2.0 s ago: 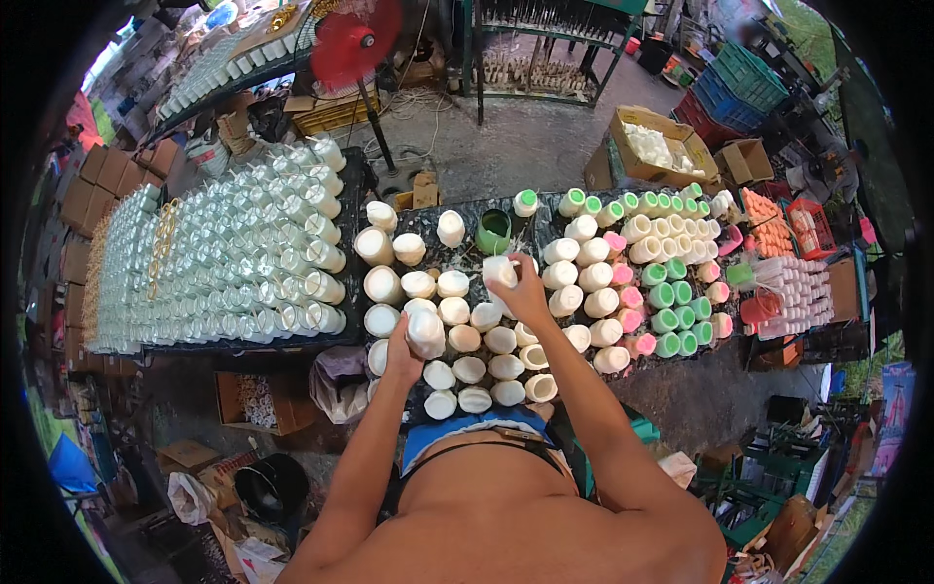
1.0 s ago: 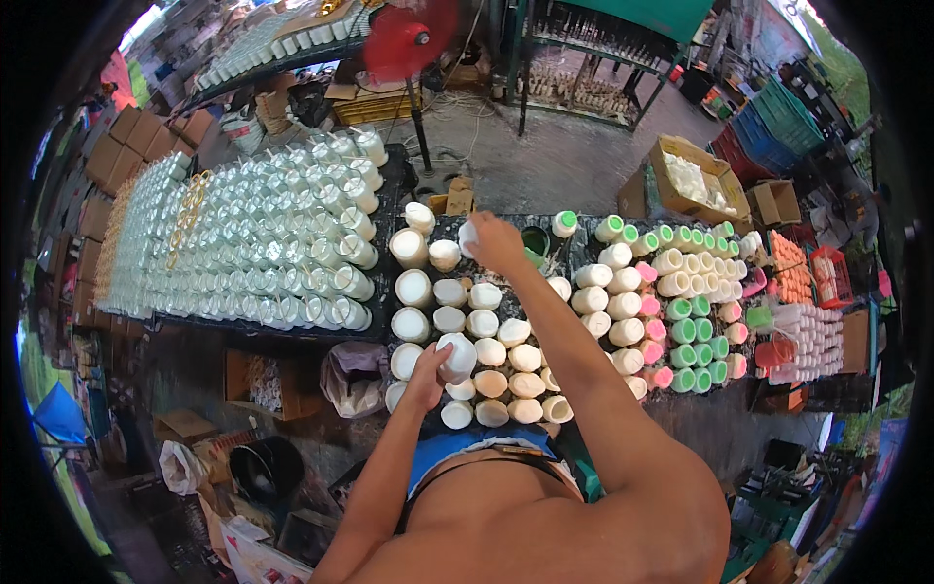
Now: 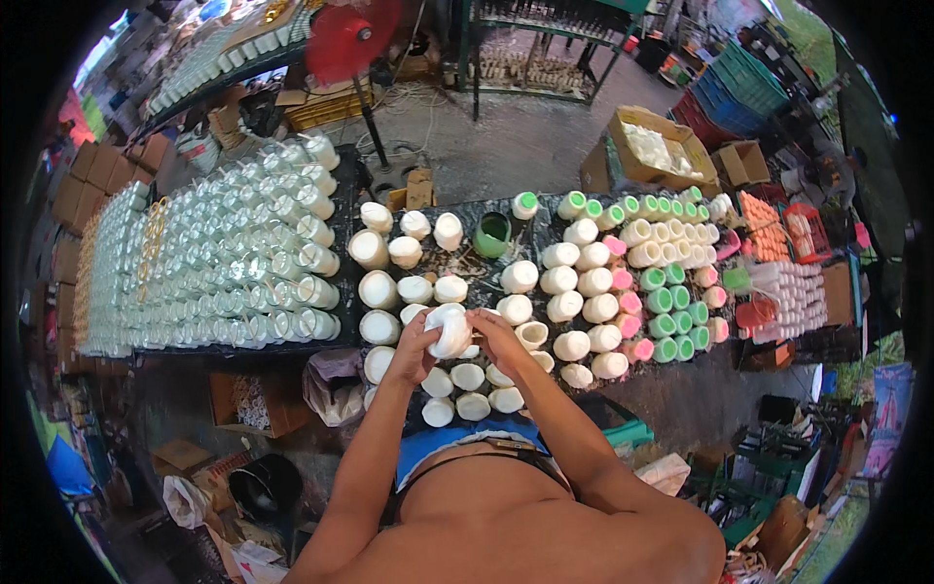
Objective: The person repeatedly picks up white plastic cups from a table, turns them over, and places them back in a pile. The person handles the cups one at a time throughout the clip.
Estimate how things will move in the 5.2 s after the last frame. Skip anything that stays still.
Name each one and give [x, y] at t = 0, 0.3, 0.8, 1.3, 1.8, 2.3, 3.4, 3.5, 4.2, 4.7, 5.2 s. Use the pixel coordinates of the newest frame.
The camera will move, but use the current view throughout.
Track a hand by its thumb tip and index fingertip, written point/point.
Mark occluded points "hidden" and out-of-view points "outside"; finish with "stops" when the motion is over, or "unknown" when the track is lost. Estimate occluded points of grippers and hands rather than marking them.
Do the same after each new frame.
white cup-shaped flexible mold: [448, 330] [468, 342] [467, 349] [479, 331] [492, 289] [487, 285] [498, 296] stops
white cup-shaped flexible mold: [520, 276] [520, 276] [520, 276] [520, 276] [521, 278] [516, 271] [478, 329] [477, 330] [476, 341] [476, 347] [480, 331]
left hand: [442, 327]/[441, 307] [467, 344]/[467, 314] [452, 331]/[446, 324] [466, 331]/[463, 310] [482, 278]/[485, 268] [475, 282]/[472, 271] [448, 311]/[469, 301] [447, 311]/[469, 302] [442, 313]/[460, 313] [469, 319]/[477, 306] [450, 311]/[473, 295]
right hand: [469, 312]/[457, 319] [468, 342]/[463, 341] [466, 367]/[480, 358] [487, 331]/[488, 316] [526, 276]/[532, 258] [518, 284]/[524, 253] [503, 320]/[485, 304] [504, 321]/[485, 307] [506, 336]/[500, 322] [490, 315]/[479, 304] [495, 324]/[498, 289]

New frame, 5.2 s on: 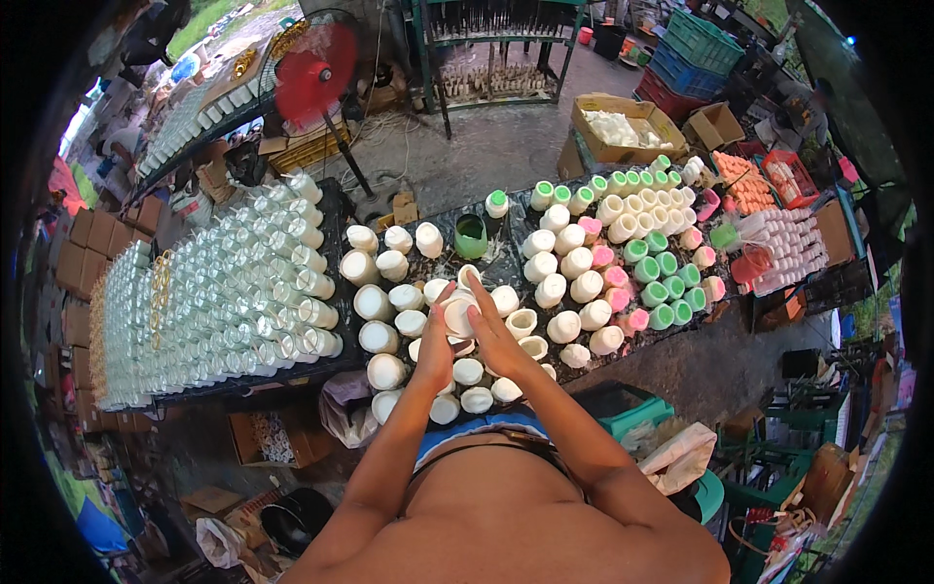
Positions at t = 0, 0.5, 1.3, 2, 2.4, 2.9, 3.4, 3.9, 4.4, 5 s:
white cup-shaped flexible mold: [460, 317] [457, 321] [471, 332] [466, 347] [446, 316] [458, 299] [453, 302] [460, 305] [449, 311] [473, 305]
white molded candle: [460, 315] [458, 321] [466, 347] [460, 375] [444, 329] [461, 314] [458, 335] [469, 343] [456, 356] [454, 353]
left hand: [431, 304]/[452, 289] [418, 304]/[437, 297] [438, 323]/[460, 317] [446, 320]/[472, 322] [432, 308]/[447, 300] [429, 300]/[442, 285] [426, 301]/[447, 291] [432, 298]/[456, 292] [462, 317]/[454, 302] [462, 339]/[470, 317]
right hand: [472, 308]/[473, 278] [485, 309]/[473, 297] [501, 314]/[482, 317] [489, 309]/[475, 324] [471, 304]/[467, 299] [480, 296]/[469, 294] [489, 297]/[472, 301] [493, 288]/[474, 292] [468, 291]/[468, 303] [478, 282]/[481, 282]

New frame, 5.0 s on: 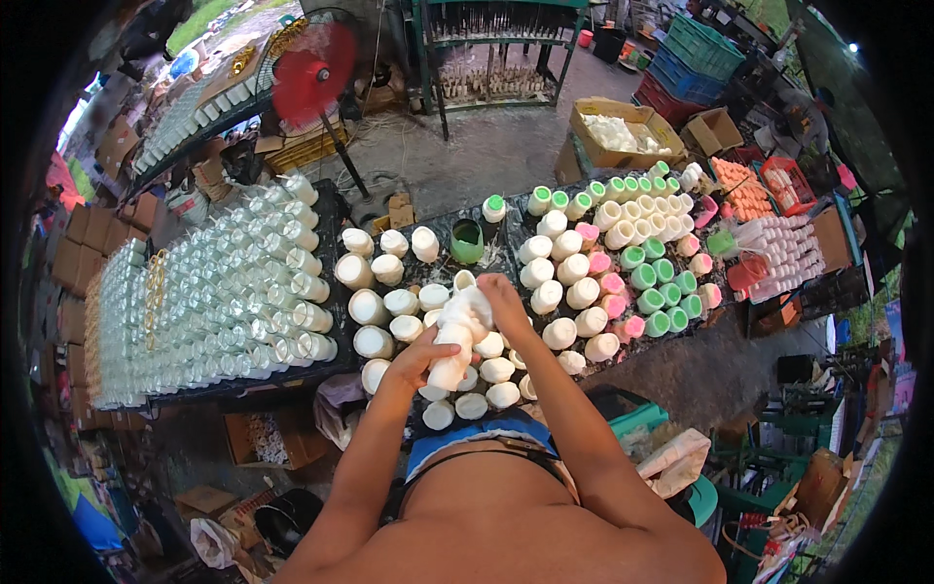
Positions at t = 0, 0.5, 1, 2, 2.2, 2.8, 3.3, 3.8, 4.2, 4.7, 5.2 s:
white cup-shaped flexible mold: [468, 311] [470, 314] [420, 299] [447, 265] stops
white molded candle: [450, 361] [437, 369] [399, 368] [433, 352] [461, 335] [497, 348] [500, 255] [503, 272] stops
left hand: [457, 347]/[466, 324] [444, 355]/[451, 325] [401, 346]/[417, 340] [427, 342]/[422, 322] [451, 332]/[449, 314] [474, 338]/[471, 338] [442, 326]/[441, 324] [432, 345]/[431, 343] [468, 337]/[466, 335] [484, 292]/[493, 289] [470, 297]/[488, 291]
right hand: [474, 288]/[477, 288] [466, 318]/[470, 304] [416, 287]/[414, 286] [440, 322]/[446, 299] [451, 361]/[464, 321] [505, 369]/[502, 330] [493, 271]/[508, 243] [494, 299]/[505, 270] [497, 322]/[501, 292] [507, 303]/[512, 287] [501, 302]/[503, 289]

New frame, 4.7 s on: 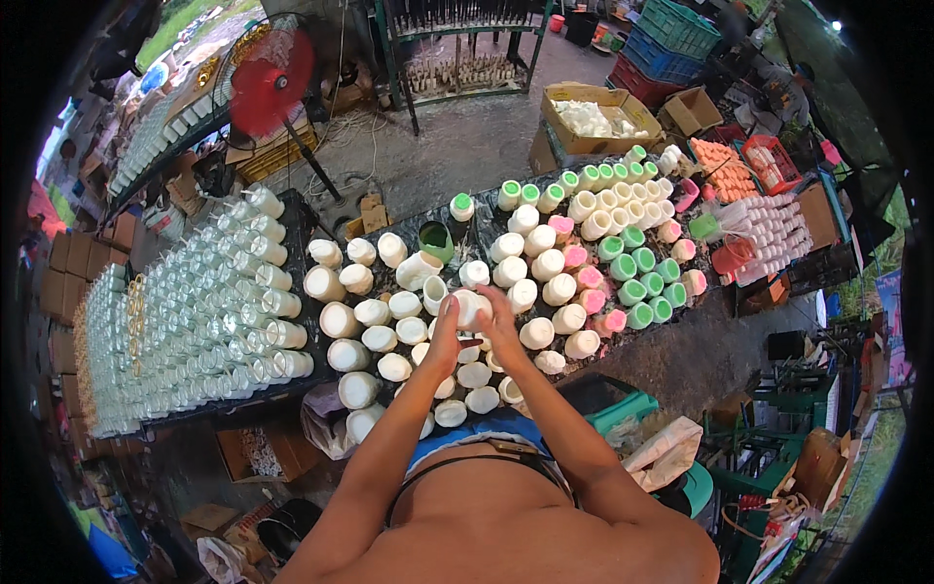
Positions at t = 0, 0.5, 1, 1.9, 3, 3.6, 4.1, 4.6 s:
white cup-shaped flexible mold: [468, 311] [460, 315] [467, 314] [457, 319] [457, 337] [442, 345] [438, 340] [429, 335]
white molded candle: hidden hidden hidden [456, 315] [447, 370] [444, 380] [452, 370] [464, 348]
left hand: [452, 298]/[463, 292] [439, 304]/[458, 295] [443, 303]/[462, 292] [434, 308]/[451, 303] [441, 317]/[466, 317] [439, 350]/[439, 334] [415, 320]/[430, 323] [404, 315]/[420, 311]
right hand: [476, 309]/[481, 291] [470, 307]/[473, 293] [488, 305]/[484, 286] [482, 312]/[473, 296] [484, 304]/[467, 311] [450, 319]/[441, 324] [438, 368]/[438, 348] [472, 348]/[457, 344]

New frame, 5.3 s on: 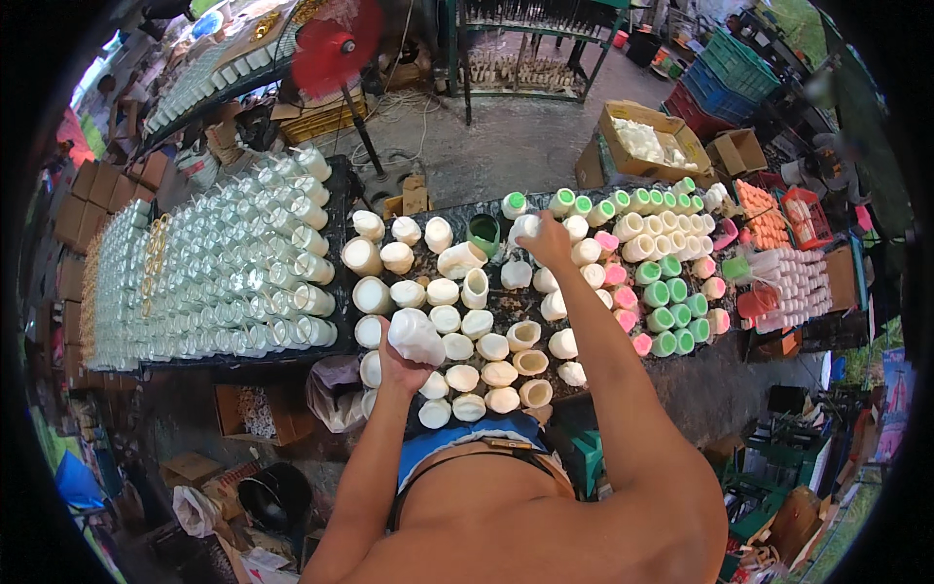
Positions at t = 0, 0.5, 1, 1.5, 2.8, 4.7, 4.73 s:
white cup-shaped flexible mold: [414, 336] [431, 327] [464, 330] [489, 317] [508, 301] stops
left hand: [376, 320]/[413, 315] [407, 317]/[431, 308] [455, 316]/[459, 301] [475, 325]/[475, 303] [431, 363]/[433, 357] [464, 306]/[483, 296] [462, 305]/[482, 296]
right hand: [521, 240]/[537, 218] [488, 277]/[505, 279] [471, 339]/[471, 332] [502, 322]/[512, 315] [477, 336]/[470, 311] [518, 310]/[499, 288] [519, 311]/[499, 288]

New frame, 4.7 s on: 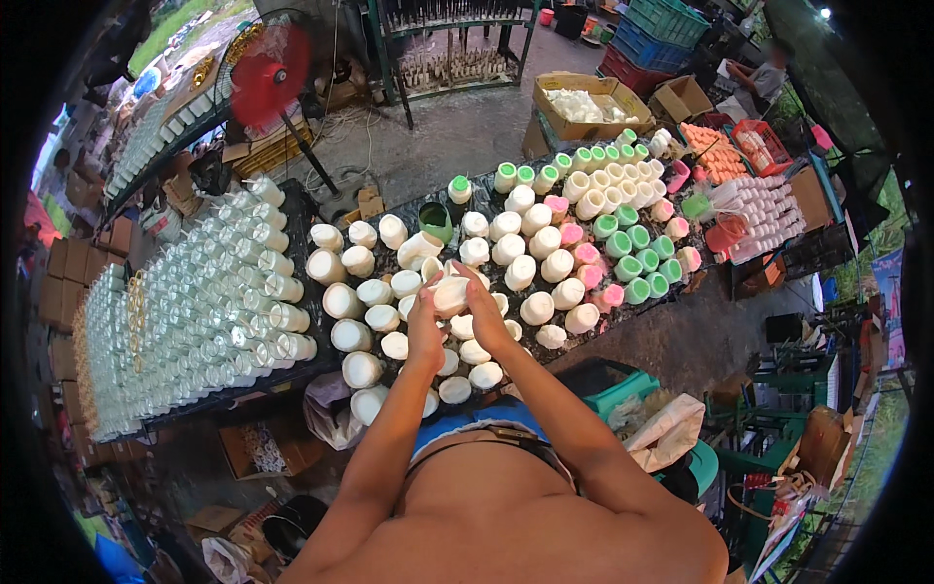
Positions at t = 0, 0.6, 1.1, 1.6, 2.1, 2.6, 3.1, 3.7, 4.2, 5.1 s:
white cup-shaped flexible mold: [450, 295] [442, 300] [445, 303] [426, 296] [446, 309] [409, 310] [424, 312] [430, 309] [453, 292] [446, 309]
white molded candle: hidden [444, 303] [433, 329] [447, 324] [453, 339] [496, 263] stops
left hand: [422, 289]/[440, 277] [406, 292]/[421, 286] [419, 297]/[439, 289] [400, 281]/[417, 277] [437, 300]/[438, 294] [383, 294]/[405, 294] [403, 308]/[418, 295] [431, 301]/[424, 290] [447, 306]/[438, 305] [435, 311]/[432, 302]
right hand: [474, 280]/[453, 265] [469, 288]/[457, 289] [471, 279]/[458, 290] [442, 287]/[423, 303] [437, 336]/[451, 292] [485, 274]/[496, 251] [482, 270]/[493, 257] [427, 317]/[434, 311] [464, 296]/[467, 283] [463, 347]/[471, 315]

